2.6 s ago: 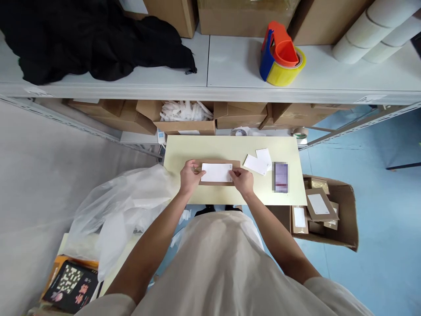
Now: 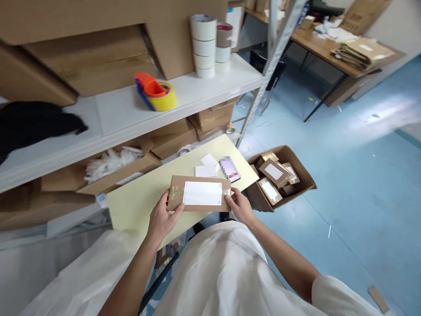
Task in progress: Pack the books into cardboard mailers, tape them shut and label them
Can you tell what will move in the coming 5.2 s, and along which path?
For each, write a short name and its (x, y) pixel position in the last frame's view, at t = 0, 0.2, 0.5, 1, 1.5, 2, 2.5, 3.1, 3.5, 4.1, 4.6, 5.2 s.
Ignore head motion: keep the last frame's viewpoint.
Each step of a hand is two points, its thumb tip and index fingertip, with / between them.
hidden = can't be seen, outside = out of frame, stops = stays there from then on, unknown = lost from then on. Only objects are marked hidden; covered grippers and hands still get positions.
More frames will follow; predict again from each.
sealed cardboard mailer with white label: (200, 194) (232, 186) (281, 179) (295, 165) stops
black crossword book: outside outside outside outside outside outside outside outside outside outside outside (168, 224)
left hand: (182, 204)/(172, 189) (230, 184)/(221, 168) (291, 164)/(284, 154) (249, 176)/(246, 167) (140, 276)/(137, 263) outside outside outside outside outside outside (153, 242)/(158, 235)
right hand: (227, 196)/(227, 190) (271, 192)/(269, 185) (317, 190)/(320, 185) (280, 181)/(281, 173) (176, 222)/(176, 215) outside outside outside outside outside outside/(108, 305) (168, 199)/(171, 195)

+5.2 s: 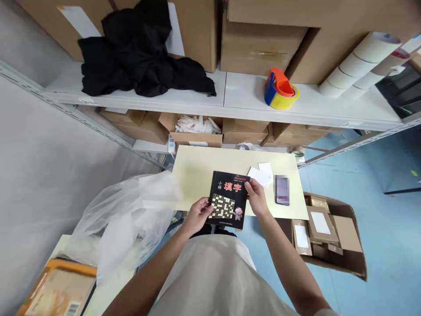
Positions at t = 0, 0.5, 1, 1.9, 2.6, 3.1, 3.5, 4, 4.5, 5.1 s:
black crossword book: (228, 200) (223, 189) (223, 190) (218, 177) (222, 181) (223, 179) (219, 180) (218, 184) (211, 172) (212, 174)
left hand: (215, 206)/(215, 202) (205, 196)/(208, 193) (206, 193)/(212, 190) (205, 185)/(205, 178) (206, 185)/(205, 179) (207, 184)/(206, 177) (207, 181)/(207, 180) (206, 183)/(210, 177) (201, 182)/(204, 177) (194, 181)/(196, 176)
right hand: (246, 182)/(242, 180) (243, 173)/(240, 174) (238, 170)/(235, 165) (230, 184)/(230, 170) (235, 189)/(236, 175) (235, 188)/(238, 175) (233, 187)/(233, 176) (231, 165)/(226, 158) (222, 159)/(218, 156) (223, 179)/(222, 176)

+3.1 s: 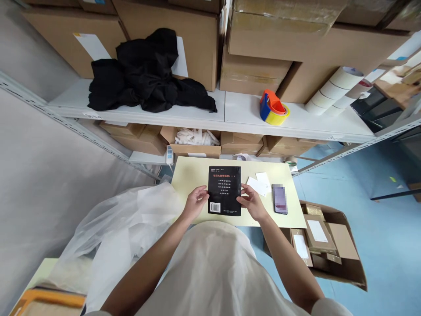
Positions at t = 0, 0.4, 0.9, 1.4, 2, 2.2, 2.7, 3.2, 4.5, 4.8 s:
black crossword book: (224, 190) (220, 192) (220, 195) (214, 184) (214, 185) (205, 187) (189, 171) stops
orange and blue tape dispenser with yellow tape: (274, 108) (274, 108) (274, 108) (274, 108) (274, 108) (274, 108) (274, 108) hidden (279, 119) (269, 184)
left hand: (210, 195)/(207, 188) (210, 193)/(209, 191) (209, 195)/(211, 189) (205, 194)/(207, 188) (197, 193)/(198, 188) (192, 195)/(193, 189) (178, 177)/(181, 174) (176, 177)/(179, 174) (281, 128)/(270, 117) (271, 194)/(260, 183)
right hand: (237, 198)/(239, 186) (235, 198)/(235, 187) (233, 176)/(227, 170) (226, 171)/(221, 168) (226, 190)/(223, 188) (215, 189)/(214, 187) (194, 174)/(194, 173) (196, 174)/(194, 173) (285, 128)/(289, 120) (275, 194)/(281, 183)

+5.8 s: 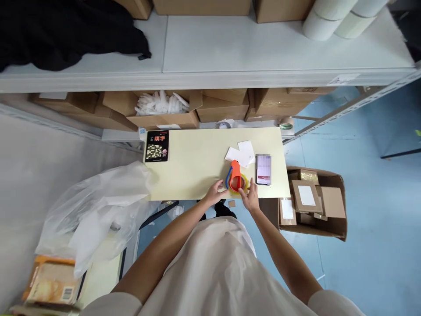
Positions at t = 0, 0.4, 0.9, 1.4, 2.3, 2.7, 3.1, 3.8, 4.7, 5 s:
white foam wrapping sheet: hidden (117, 202) (108, 189) (69, 197) (131, 178) (169, 179) (172, 179) (178, 179) (174, 181) (174, 181)
left hand: (228, 191)/(224, 180) (173, 192)/(173, 185) (109, 192)/(100, 187) (58, 186)/(64, 173) (93, 172)/(98, 169) (131, 175)/(136, 172) (136, 173)/(144, 164) (156, 196)/(154, 182) unknown
right hand: (240, 189)/(252, 178) (203, 182)/(202, 169) (140, 199)/(129, 194) (108, 187)/(98, 185) (182, 164)/(187, 166) (208, 172)/(216, 167) (210, 179)/(216, 168) (201, 191)/(210, 175) (156, 153)/(163, 151) unknown

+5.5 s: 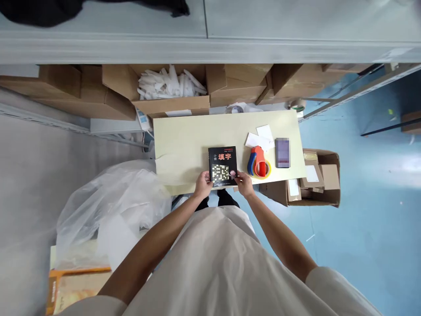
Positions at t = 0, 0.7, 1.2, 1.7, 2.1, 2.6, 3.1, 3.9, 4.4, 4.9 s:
black crossword book: (223, 166) (228, 169) (227, 169) (237, 158) (213, 161) (212, 162) (223, 161) (199, 165) (196, 162) (170, 136)
white foam wrapping sheet: (194, 171) (194, 171) (194, 171) (207, 164) (201, 163) (201, 163) (213, 162) (199, 164) (196, 162) (171, 136)
left hand: (211, 182)/(210, 174) (220, 188)/(221, 175) (219, 187)/(220, 175) (239, 174)/(239, 162) (203, 163)/(207, 167) (209, 175)/(206, 167) (218, 174)/(214, 166) (192, 167)/(190, 167) (197, 182)/(187, 172) (170, 159)/(162, 150)
right hand: (235, 177)/(233, 172) (236, 183)/(244, 172) (234, 176)/(238, 173) (240, 170)/(243, 166) (211, 175)/(209, 167) (222, 171)/(225, 163) (232, 169)/(233, 164) (206, 178)/(207, 169) (210, 179)/(208, 172) (186, 154)/(185, 144)

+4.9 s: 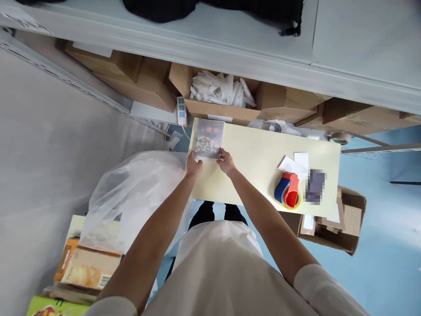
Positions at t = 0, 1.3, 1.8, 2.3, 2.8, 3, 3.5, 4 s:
left hand: (201, 162)/(194, 151) (171, 315)/(165, 300) outside unknown
right hand: (218, 161)/(218, 150) (174, 268)/(175, 255) outside outside outside outside outside (182, 296)/(180, 266)

